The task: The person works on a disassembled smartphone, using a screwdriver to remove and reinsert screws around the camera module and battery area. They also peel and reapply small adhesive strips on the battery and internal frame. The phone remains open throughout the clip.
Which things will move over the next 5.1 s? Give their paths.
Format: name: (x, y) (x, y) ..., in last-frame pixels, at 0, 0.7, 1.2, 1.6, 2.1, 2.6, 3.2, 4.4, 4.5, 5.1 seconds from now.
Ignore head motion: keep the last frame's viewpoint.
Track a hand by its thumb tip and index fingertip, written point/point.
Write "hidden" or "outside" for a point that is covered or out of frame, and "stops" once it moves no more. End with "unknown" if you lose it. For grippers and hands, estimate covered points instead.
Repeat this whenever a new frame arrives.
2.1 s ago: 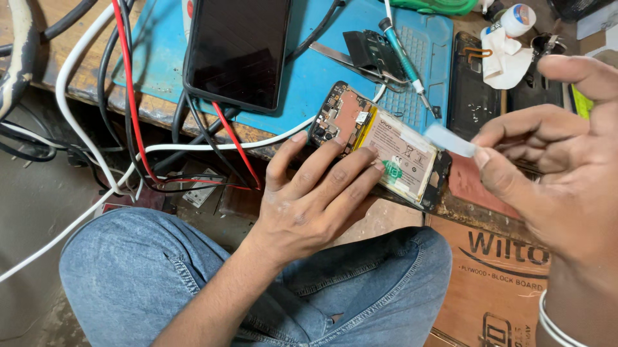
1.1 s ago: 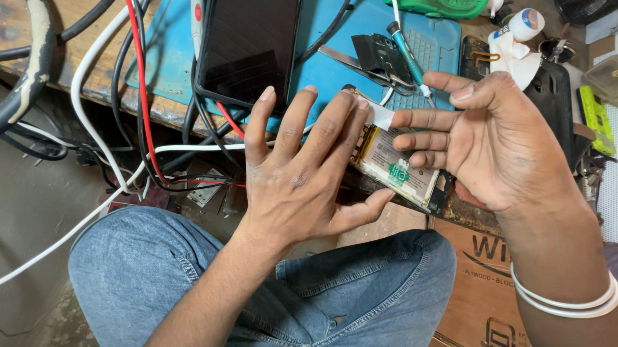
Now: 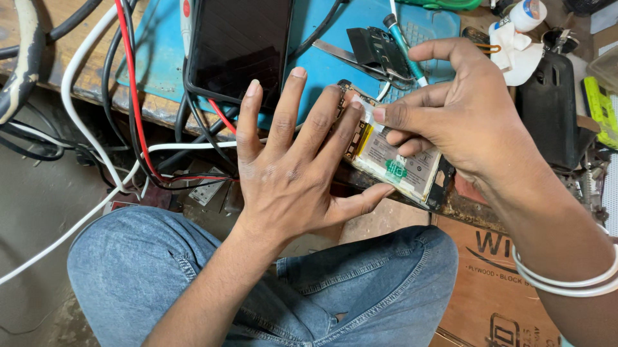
translucent tape strip: (367, 111) (369, 112) (376, 118) (376, 116) hidden hidden (373, 114) (353, 106) stops
left hand: (393, 185)/(351, 103) (392, 195)/(363, 109) (387, 189)/(366, 116) (392, 190)/(369, 114) (387, 185)/(367, 114) (385, 189)/(364, 111) (389, 186)/(372, 114) (371, 224)/(351, 226) (365, 213)/(352, 215) (366, 210)/(352, 211)
right hand: (382, 111)/(415, 57) (384, 119)/(403, 78) (406, 167)/(385, 132) (406, 167)/(387, 132) (402, 163)/(387, 116) (401, 172)/(383, 122) (456, 282)/(444, 256) (433, 246)/(443, 206) (452, 240)/(470, 205) (445, 229)/(460, 199)

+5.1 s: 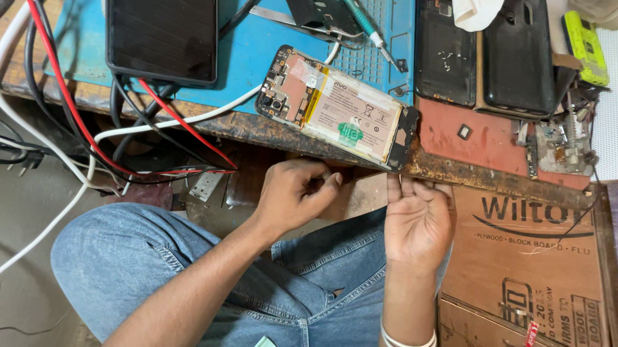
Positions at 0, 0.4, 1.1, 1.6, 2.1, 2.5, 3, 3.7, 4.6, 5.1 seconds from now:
small white adhesive piece: hidden hidden hidden (355, 204) (353, 216) (350, 218) (363, 225) (315, 74) (299, 69) (299, 71)
left hand: (337, 179)/(326, 184) (337, 179)/(327, 183) (331, 175)/(324, 178) (347, 215)/(350, 198) (341, 222)/(344, 208) (342, 222)/(344, 219) (350, 231)/(351, 221) (294, 148)/(282, 93) (317, 143)/(297, 81) (332, 151)/(296, 78)
right hand: (421, 188)/(435, 155) (388, 169)/(400, 150) (387, 165)/(384, 159) (364, 216)/(356, 206) (354, 223)/(363, 203) (353, 224)/(361, 214) (370, 227)/(376, 217) (329, 67)/(329, 64) (317, 70)/(335, 41) (361, 178)/(391, 92)

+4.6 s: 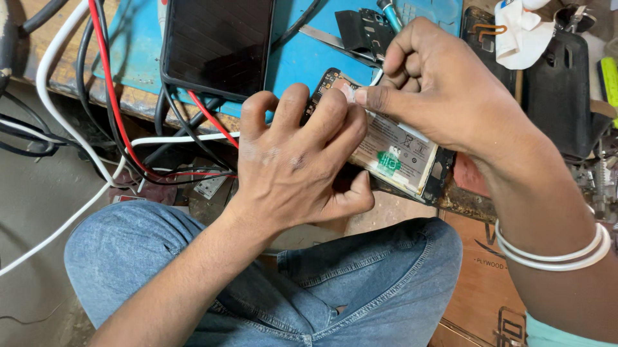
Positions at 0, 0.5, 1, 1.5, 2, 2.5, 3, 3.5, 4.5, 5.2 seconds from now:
open smartphone with exposed battery: (380, 138) (380, 139) (373, 137) (373, 113) (370, 236) (343, 239) (340, 237) (342, 237) (344, 242) (347, 251)
small white adhesive piece: (351, 95) (355, 99) (353, 105) (351, 113) (383, 223) (348, 216) (339, 213) (343, 211) hidden hidden
black motherboard cover: (365, 32) (365, 32) (365, 32) (365, 32) (365, 32) (365, 32) (365, 32) (401, 37) (371, 208) (343, 216)
left hand: (361, 169)/(351, 108) (376, 179)/(349, 104) (387, 179)/(348, 110) (346, 199)/(314, 117) (359, 256)/(368, 205) (327, 248)/(337, 205) (320, 247)/(330, 201) (324, 245)/(333, 200) (290, 231)/(332, 193) (294, 238)/(334, 208)
right hand: (366, 97)/(387, 71) (399, 208)/(437, 126) (397, 205)/(435, 122) (388, 189)/(451, 105) outside/(458, 263) (479, 159)/(496, 140) (390, 64)/(393, 41) (363, 36)/(385, 33) (411, 210)/(416, 198) (373, 224)/(386, 200)

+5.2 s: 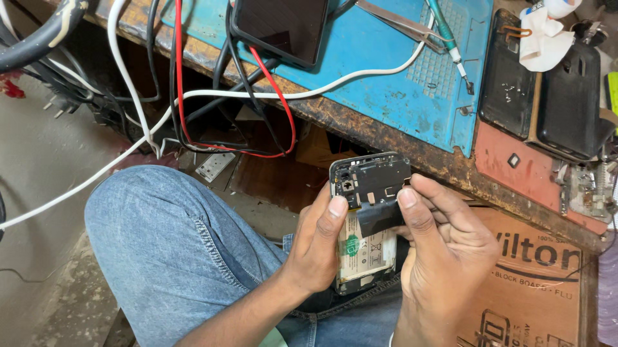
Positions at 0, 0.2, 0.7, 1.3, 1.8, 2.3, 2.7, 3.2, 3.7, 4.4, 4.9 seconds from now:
open smartphone with exposed battery: (368, 229) (367, 234) (368, 235) (370, 234) (371, 237) (377, 246) (380, 252) (389, 264) (410, 157) (397, 170) (401, 193)
black motherboard cover: (375, 191) (374, 193) (373, 194) (374, 201) (377, 205) (388, 219) (391, 224) (398, 242) (401, 112) (391, 125) (396, 143)
teal precision screwdriver: (445, 32) (445, 32) (445, 32) (445, 32) (445, 32) (445, 32) (445, 32) (445, 32) (453, 39) (549, 39) outside
left hand: (337, 199)/(369, 181) (334, 199)/(369, 181) (332, 202)/(368, 185) (344, 203)/(370, 193) (345, 205)/(372, 197) (371, 223)/(383, 216) (382, 230)/(390, 222) (390, 250)/(386, 248) (388, 121)/(405, 116) (379, 127)/(391, 123) (380, 145)/(395, 142)
right hand: (406, 198)/(420, 178) (412, 200)/(420, 184) (409, 201)/(417, 185) (396, 203)/(408, 197) (398, 204)/(409, 203) (412, 218)/(413, 198) (415, 220)/(411, 203) (405, 234)/(401, 218) (456, 58)/(472, 43) (530, 73)/outside (570, 114)/outside

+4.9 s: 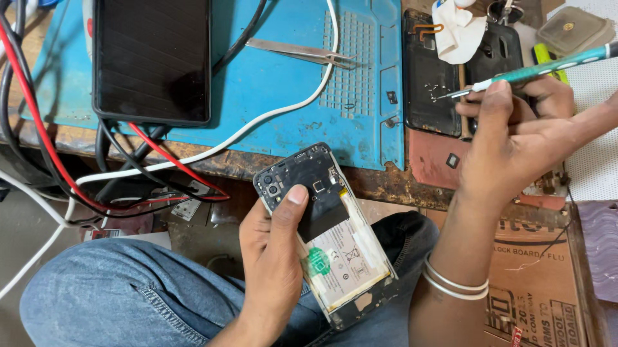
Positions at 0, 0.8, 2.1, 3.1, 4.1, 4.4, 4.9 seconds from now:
open smartphone with exposed battery: (326, 236) (332, 214) (327, 225) (326, 229) (344, 210) (342, 199) (343, 188)
black motherboard cover: (305, 191) (308, 179) (306, 184) (304, 187) (316, 183) (312, 180) (305, 183)
teal precision screwdriver: (529, 73) (503, 76) (396, 111) (358, 144) (348, 120) (357, 121) (338, 127)
tiny screw: hidden (414, 100) (305, 154) (280, 169) (285, 169) stops
left hand: (293, 193)/(314, 181) (299, 188)/(313, 180) (301, 189)/(316, 184) (300, 191)/(315, 180) (316, 194)/(343, 235) (316, 196)/(352, 230) (322, 201)/(354, 221)
right hand: (490, 106)/(599, 85) (468, 102)/(560, 85) (363, 129)/(465, 80) (323, 155)/(394, 125) (314, 153)/(392, 92) (318, 151)/(403, 90) (308, 156)/(391, 88)

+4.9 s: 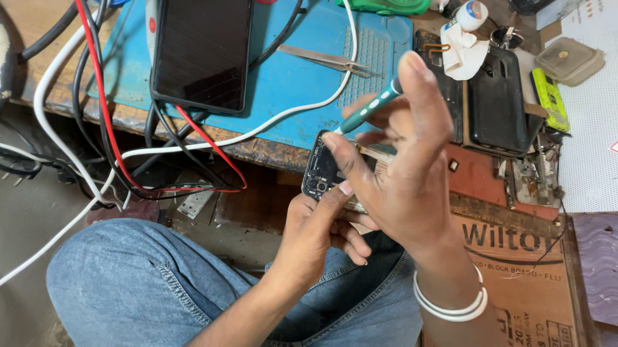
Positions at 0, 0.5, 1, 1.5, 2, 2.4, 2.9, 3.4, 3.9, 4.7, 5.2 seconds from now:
open smartphone with exposed battery: (359, 175) (366, 179) (358, 176) (368, 175) (376, 182) (380, 165) (378, 165) (370, 157) (360, 127) (349, 107) (349, 107)
black motherboard cover: (326, 169) (330, 171) (331, 168) (331, 156) (351, 165) (360, 149) (359, 150) (350, 143) (342, 117) (330, 96) (330, 96)
teal precision screwdriver: (365, 112) (370, 110) (375, 117) (369, 116) (575, 115) (535, 88) (529, 84) (539, 99) (545, 120) (467, 111) (466, 115)
tiny screw: hidden hidden hidden hidden hidden hidden (457, 98) (447, 108) (451, 122) (374, 122) (376, 128)
left hand: (341, 184)/(367, 207) (345, 186)/(371, 204) (358, 201)/(355, 222) (364, 208)/(351, 185) (365, 208)/(368, 175) (377, 193)/(372, 160) (373, 196)/(371, 161) (369, 189)/(363, 147) (359, 168)/(347, 123) (370, 129)/(365, 110) (371, 135)/(368, 119)
right hand: (338, 136)/(415, 74) (346, 138)/(420, 65) (345, 141)/(425, 77) (345, 140)/(414, 78) (523, 126)/outside (495, 111)/(584, 95) (490, 107)/(584, 84) (494, 107)/(577, 85) (510, 118)/(535, 107) (433, 116)/(458, 96) (441, 122)/(460, 100)

